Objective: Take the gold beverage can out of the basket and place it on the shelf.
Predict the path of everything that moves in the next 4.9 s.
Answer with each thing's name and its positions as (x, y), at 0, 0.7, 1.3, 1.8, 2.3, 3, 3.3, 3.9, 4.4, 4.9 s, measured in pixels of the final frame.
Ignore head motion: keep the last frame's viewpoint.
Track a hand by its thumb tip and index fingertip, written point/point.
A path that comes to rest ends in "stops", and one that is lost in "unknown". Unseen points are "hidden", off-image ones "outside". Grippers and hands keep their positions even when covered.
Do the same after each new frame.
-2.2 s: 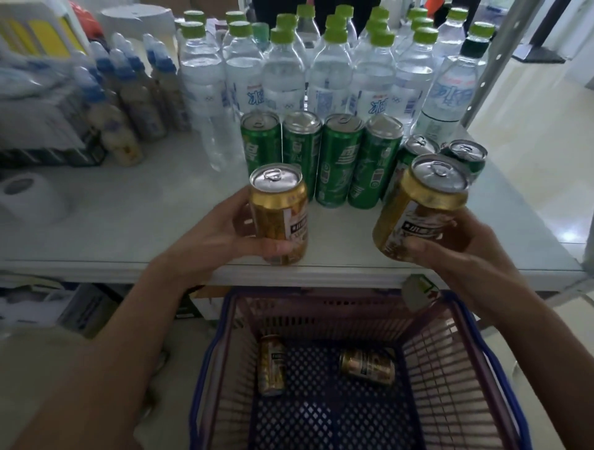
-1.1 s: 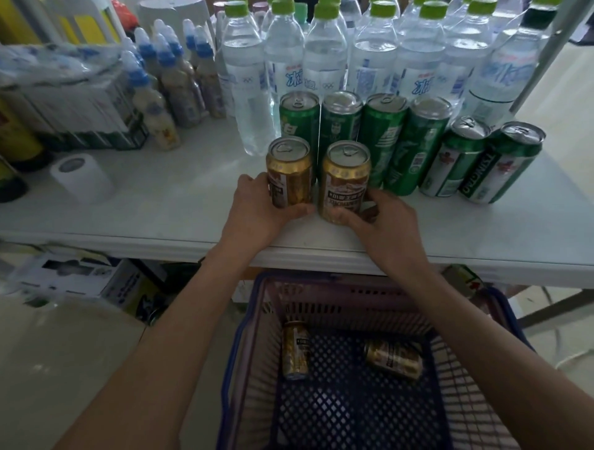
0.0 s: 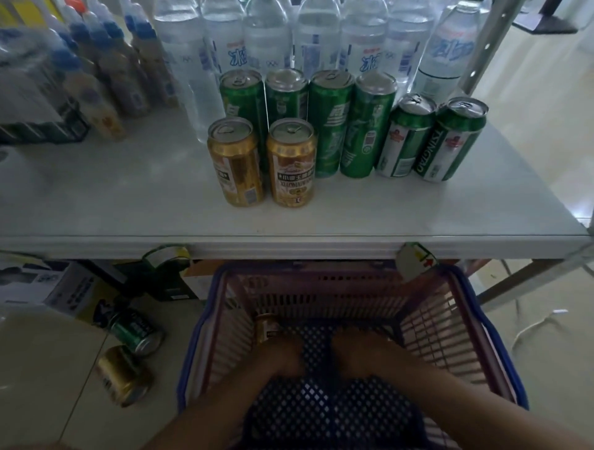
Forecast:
gold beverage can: (267, 332) (269, 334) (302, 352) (332, 254) (359, 191) (344, 171) (337, 163) (335, 161) (336, 166) (336, 166)
gold beverage can: (353, 345) (349, 348) (361, 315) (423, 202) (408, 174) (396, 176) (386, 168) (385, 163) (385, 163) (383, 153)
left hand: (300, 365)/(294, 353) (293, 346)/(265, 326) (303, 382)/(303, 333) (329, 295)/(331, 221) (382, 224)/(335, 168) (346, 211)/(323, 195) (340, 204)/(326, 195) (339, 215)/(331, 199) (316, 154)/(312, 129) (294, 162)/(295, 119)
right hand: (335, 375)/(338, 351) (356, 374)/(359, 334) (365, 365)/(351, 295) (401, 252)/(407, 207) (396, 204)/(408, 187) (370, 210)/(394, 185) (368, 203)/(388, 175) (369, 199)/(388, 175) (370, 197)/(384, 173) (347, 160)/(366, 106)

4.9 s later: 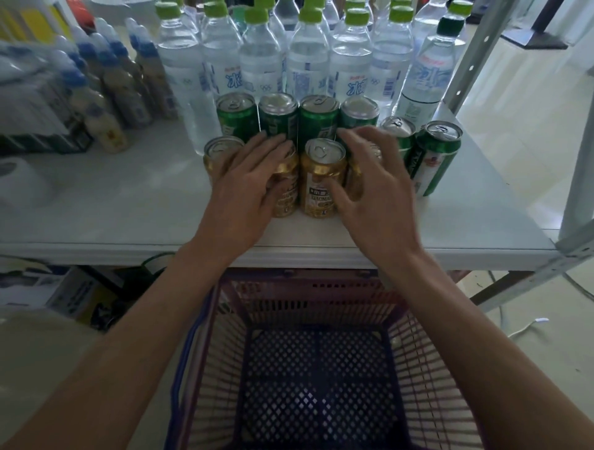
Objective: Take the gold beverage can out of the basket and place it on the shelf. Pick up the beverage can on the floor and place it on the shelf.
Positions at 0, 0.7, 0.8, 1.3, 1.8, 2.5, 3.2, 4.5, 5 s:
gold beverage can: (221, 161) (236, 174) (236, 172) (230, 175) stops
gold beverage can: (114, 370) (114, 370) (114, 370) (114, 370) (114, 370) (120, 375) (50, 354) (348, 216) (425, 201)
green beverage can: (131, 334) (131, 334) (131, 334) (131, 334) (131, 334) (123, 333) (88, 308) (469, 192) (470, 196)
left hand: (283, 179)/(285, 140) (275, 168)/(255, 141) (274, 165)/(256, 139) (258, 176)/(248, 173) (162, 248)/(161, 251) (132, 366)/(105, 373) (64, 361)/(55, 338) (372, 234)/(339, 170) (451, 220)/(432, 145)
right hand: (332, 179)/(348, 131) (351, 190)/(373, 134) (357, 186)/(376, 141) (346, 208)/(367, 177) (179, 264)/(184, 267) (119, 345)/(133, 328) (93, 347)/(125, 299) (427, 228)/(456, 186) (430, 221)/(455, 194)

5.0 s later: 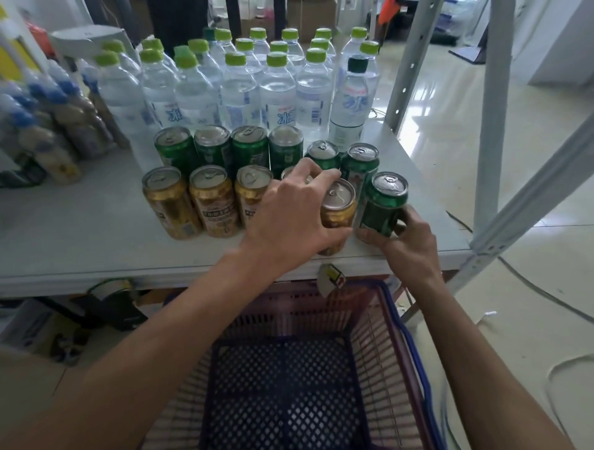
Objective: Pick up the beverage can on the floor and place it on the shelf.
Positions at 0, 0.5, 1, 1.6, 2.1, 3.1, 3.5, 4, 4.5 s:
gold beverage can: (291, 178) (291, 178) (296, 184) (301, 191) (296, 202) (292, 199) stops
gold beverage can: (335, 216) (342, 207) (336, 198) (332, 199) (333, 201) (335, 195) stops
green beverage can: (381, 208) (378, 203) (375, 200) (375, 200) (375, 200) (375, 200) (375, 200) (375, 200) (364, 204)
left hand: (356, 231)/(338, 167) (363, 215)/(340, 175) (327, 211)/(318, 160) (321, 204)/(299, 175) (305, 205)/(292, 188) (279, 165)/(278, 141) (300, 139)/(300, 120) (302, 142)/(303, 119) (258, 139)/(261, 119)
right hand: (355, 232)/(378, 206) (356, 235)/(374, 205) (349, 215)/(403, 169) (335, 203)/(340, 177) (339, 199)/(345, 181) (302, 206)/(297, 184) (307, 189)/(301, 182) (306, 187)/(303, 177) (370, 168)/(359, 150)

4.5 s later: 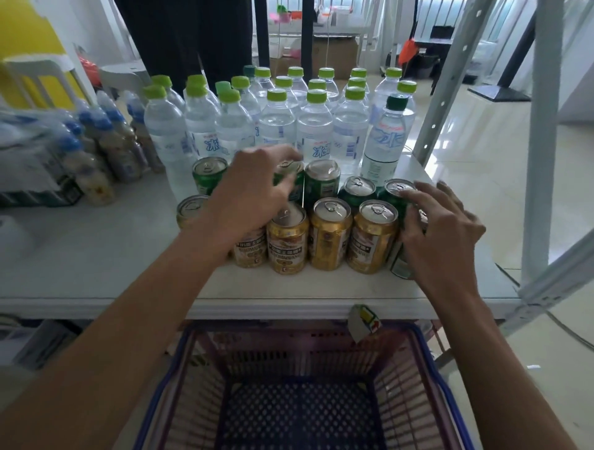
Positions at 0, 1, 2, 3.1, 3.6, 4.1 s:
gold beverage can: (191, 216) (191, 216) (191, 216) (203, 231) stops
left hand: (298, 173)/(301, 153) (262, 241)/(266, 208) (239, 233)/(224, 196) (182, 194)/(196, 189) (195, 205)/(199, 191) (198, 202)/(197, 191)
right hand: (412, 207)/(400, 187) (305, 242)/(289, 211) (398, 213)/(405, 187) (386, 196)/(390, 179) (397, 195)/(428, 184) (413, 185)/(428, 190)

